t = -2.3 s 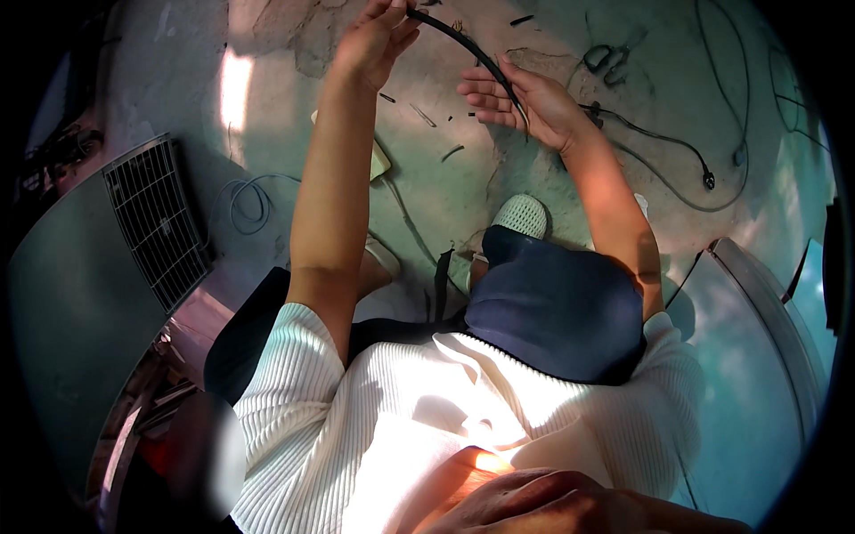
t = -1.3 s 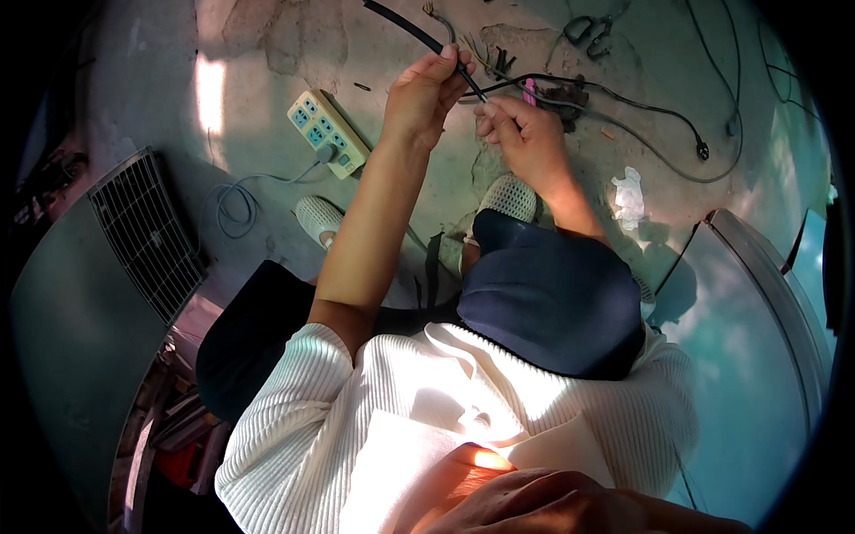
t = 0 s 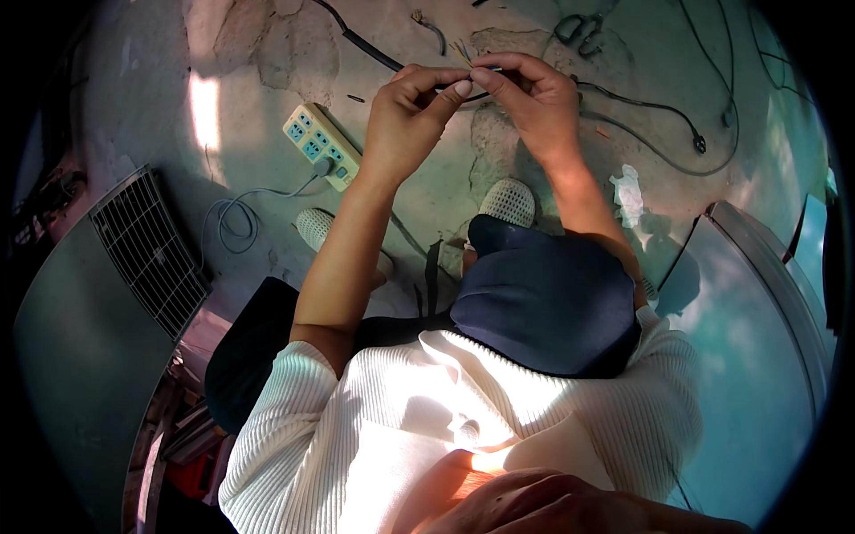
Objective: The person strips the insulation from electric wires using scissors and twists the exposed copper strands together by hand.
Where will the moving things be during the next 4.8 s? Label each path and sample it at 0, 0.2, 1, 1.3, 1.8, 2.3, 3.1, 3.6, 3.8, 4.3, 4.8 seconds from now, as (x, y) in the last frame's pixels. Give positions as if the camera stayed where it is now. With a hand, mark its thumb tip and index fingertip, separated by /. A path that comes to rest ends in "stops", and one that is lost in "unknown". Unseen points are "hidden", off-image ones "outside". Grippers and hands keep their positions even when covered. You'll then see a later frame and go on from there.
black cable with thick sleeve and coloured wire ends: (373, 51) (372, 50) (365, 55) (380, 44) (354, 50) stops
scissors with dark blue handles: (589, 25) (589, 25) (589, 25) (589, 25) (580, 27) (604, 32) (477, 102) (480, 96) stops
left hand: (467, 86)/(464, 80) (462, 86)/(462, 79) (456, 84)/(452, 79) (467, 96)/(455, 88) (426, 73)/(420, 72) (412, 70)/(409, 68) (420, 72)/(420, 62) (427, 82)/(428, 72) (427, 81)/(430, 77) (432, 84)/(429, 80) (428, 81)/(424, 80)
right hand: (479, 74)/(476, 64) (488, 70)/(476, 61) (482, 81)/(481, 72) (486, 87)/(485, 83) (579, 17)/(596, 22) (604, 25)/(597, 28) (473, 161)/(502, 107) (473, 146)/(505, 100) (472, 144)/(504, 99) (475, 141)/(506, 102) (481, 140)/(502, 98)

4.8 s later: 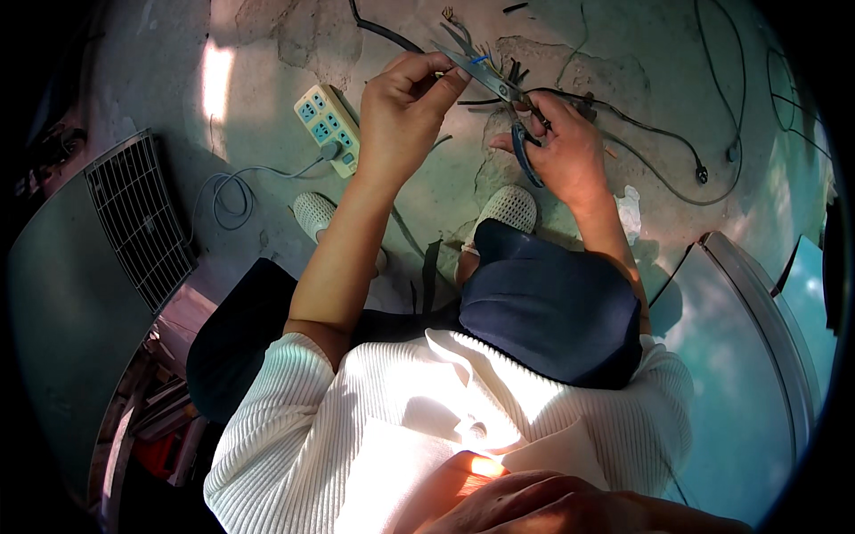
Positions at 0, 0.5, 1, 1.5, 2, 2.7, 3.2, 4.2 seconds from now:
black cable with thick sleeve and coloured wire ends: (389, 35) (394, 33) (405, 35) (415, 32) (413, 34) (409, 37) (407, 33) (403, 35)
scissors with dark blue handles: (513, 97) (512, 100) (513, 108) (512, 122) (508, 124) (509, 132) (555, 103) (556, 76)
left hand: (459, 76)/(454, 74) (461, 83)/(460, 73) (489, 97)/(472, 91) (505, 100)/(462, 98) (490, 93)/(458, 97) (488, 93)/(457, 100) (485, 80)/(472, 66) (488, 84)/(481, 85)
right hand: (499, 142)/(525, 104) (489, 146)/(530, 98) (496, 154)/(529, 126) (491, 160)/(517, 147) (481, 156)/(511, 142) (477, 155)/(506, 142) (537, 114)/(517, 120) (504, 88)/(529, 77)

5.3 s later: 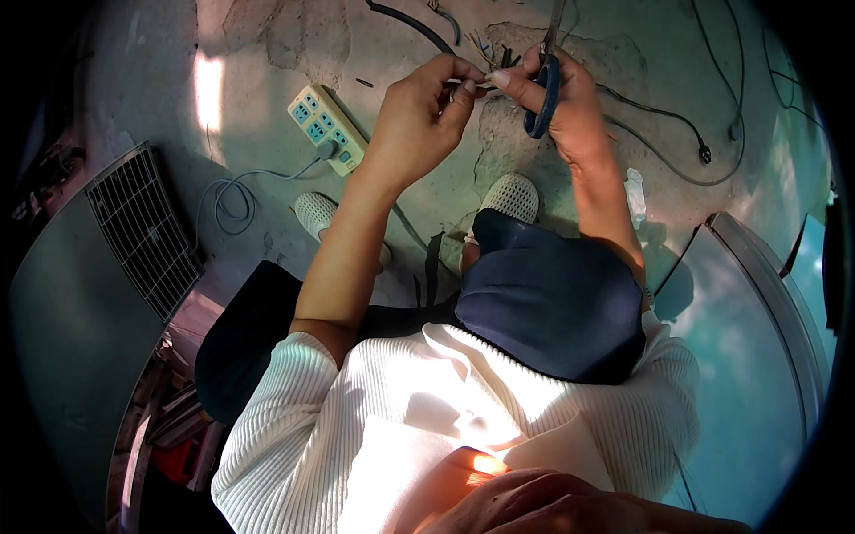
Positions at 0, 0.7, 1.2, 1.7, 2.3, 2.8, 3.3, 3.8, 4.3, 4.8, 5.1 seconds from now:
black cable with thick sleeve and coloured wire ends: (413, 23) (380, 27) (375, 31) (374, 32) (396, 25) (395, 23) (392, 25) (384, 28) (395, 28) (383, 36) (377, 39)
scissors with dark blue handles: (548, 61) (501, 84) (498, 82) (498, 82) (495, 109) (502, 106) (570, 62) (550, 54) (516, 109) (545, 77) (565, 59)
left hand: (481, 88)/(471, 83) (444, 55)/(446, 54) (444, 59)/(448, 60) (444, 59)/(448, 60) (478, 82)/(437, 86) (479, 75)/(427, 87) (466, 71)/(466, 56) (466, 69)/(465, 67) (449, 58)/(453, 61) (475, 89)/(468, 85) (472, 89)/(463, 82)
right hand: (499, 76)/(522, 72) (477, 138)/(510, 97) (476, 134)/(515, 96) (477, 132)/(518, 98) (468, 145)/(493, 128) (467, 128)/(491, 121) (502, 93)/(528, 76) (492, 79)/(518, 59) (472, 113)/(501, 107) (494, 86)/(525, 81) (509, 76)/(533, 72)

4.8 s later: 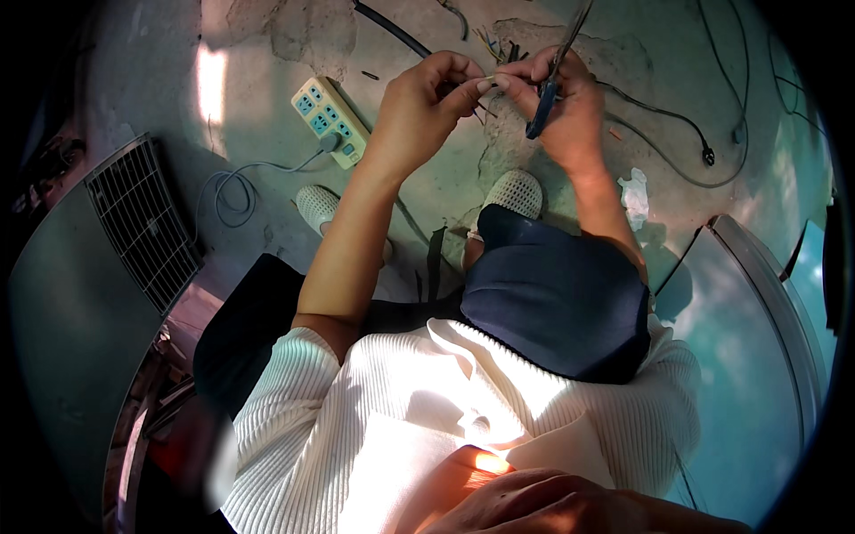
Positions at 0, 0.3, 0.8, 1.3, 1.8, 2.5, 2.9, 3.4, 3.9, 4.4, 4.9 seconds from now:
black cable with thick sleeve and coloured wire ends: (391, 28) (385, 30) (367, 32) (368, 32) (368, 33) (385, 31) (398, 25) (399, 26) (395, 26) (376, 33) (372, 28)
scissors with dark blue handles: (553, 73) (573, 56) (515, 81) (508, 80) (508, 81) (507, 94) (502, 106) (504, 112) (502, 114) (567, 67) (613, 39)
left hand: (483, 83)/(476, 79) (480, 84)/(470, 76) (455, 61)/(453, 56) (456, 66)/(458, 63) (457, 68)/(458, 68) (476, 79)/(461, 85) (487, 83)/(451, 92) (492, 80)/(454, 91) (496, 81)/(449, 92) (489, 82)/(439, 78) (389, 64)/(422, 38)
right hand: (502, 81)/(533, 76) (517, 71)/(541, 68) (499, 135)/(529, 98) (492, 138)/(526, 96) (492, 137)/(528, 95) (486, 139)/(521, 113) (482, 143)/(511, 122) (477, 142)/(505, 121) (474, 138)/(503, 117) (542, 73)/(541, 79) (603, 54)/(609, 43)

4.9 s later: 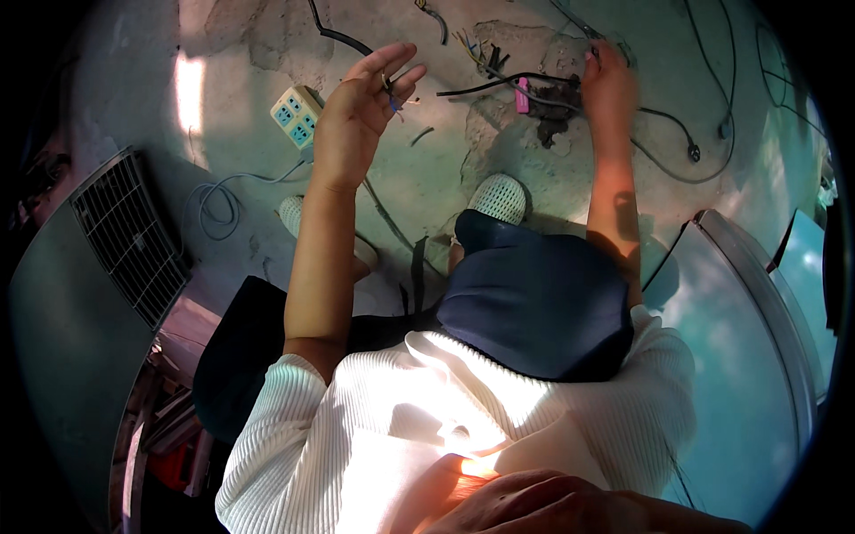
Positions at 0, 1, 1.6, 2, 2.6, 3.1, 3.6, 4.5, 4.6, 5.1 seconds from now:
black cable with thick sleeve and coloured wire ends: (346, 40) (357, 50) (378, 38) stops
small black heat-shrink tubes: (496, 59) (491, 53) (495, 48) (452, 78) (430, 73) (432, 69) (437, 71) (432, 67) stops
left hand: (365, 76)/(399, 47) (388, 103)/(398, 87) (438, 82)/(440, 71) (451, 69)/(461, 73) (430, 70)/(437, 69) (437, 67)/(440, 65) (441, 70)/(440, 67) (440, 68)/(431, 65) stops
right hand: (586, 54)/(592, 43) (508, 72)/(501, 61) (504, 67)/(506, 67) (475, 85)/(473, 85) (475, 63)/(473, 62) (470, 77)/(459, 71) (473, 74)/(460, 70) (469, 84)/(460, 77) stops

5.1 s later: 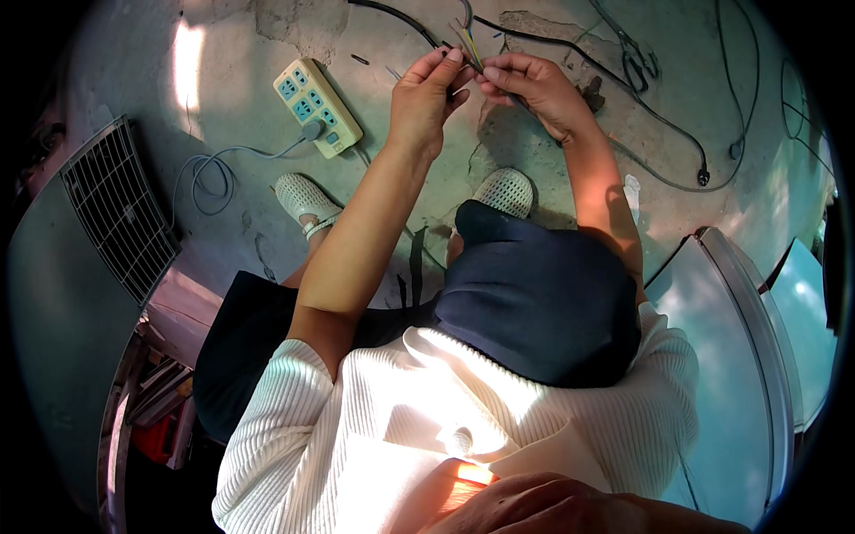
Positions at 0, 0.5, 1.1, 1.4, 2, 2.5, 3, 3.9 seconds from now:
long grey cable with stripped wire ends: (668, 184) (666, 184) (665, 184) (665, 185) (660, 190) (651, 195) (654, 193) (660, 212)
small black heat-shrink tubes: (457, 55) (463, 84) (462, 99) (464, 99) (460, 89) (450, 89) (443, 85) (438, 80)
left hand: (456, 56)/(453, 54) (458, 83)/(455, 83) (457, 71)/(459, 72) (465, 75)/(465, 73) (471, 90)/(467, 89) (457, 73)/(456, 78) (444, 66)/(458, 77) (465, 66)/(460, 74)
right hand: (490, 71)/(481, 66) (479, 76)/(481, 66) (483, 83)/(485, 75) (483, 85)/(482, 80) (486, 70)/(485, 77) (469, 91)/(474, 79) (484, 79)/(490, 73) (489, 85)/(495, 85)

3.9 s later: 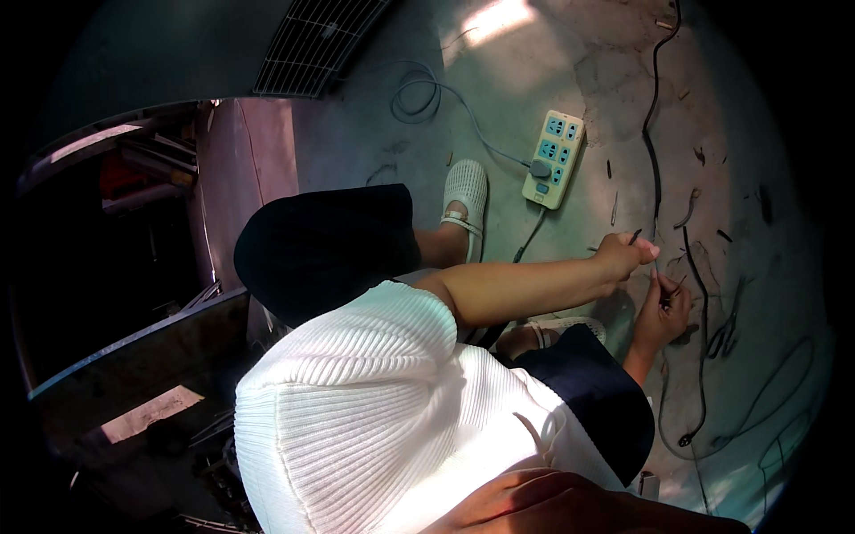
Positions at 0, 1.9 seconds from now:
small black heat-shrink tubes: (636, 239) (654, 243)
left hand: (658, 251)/(648, 249) (672, 253)/(667, 257)

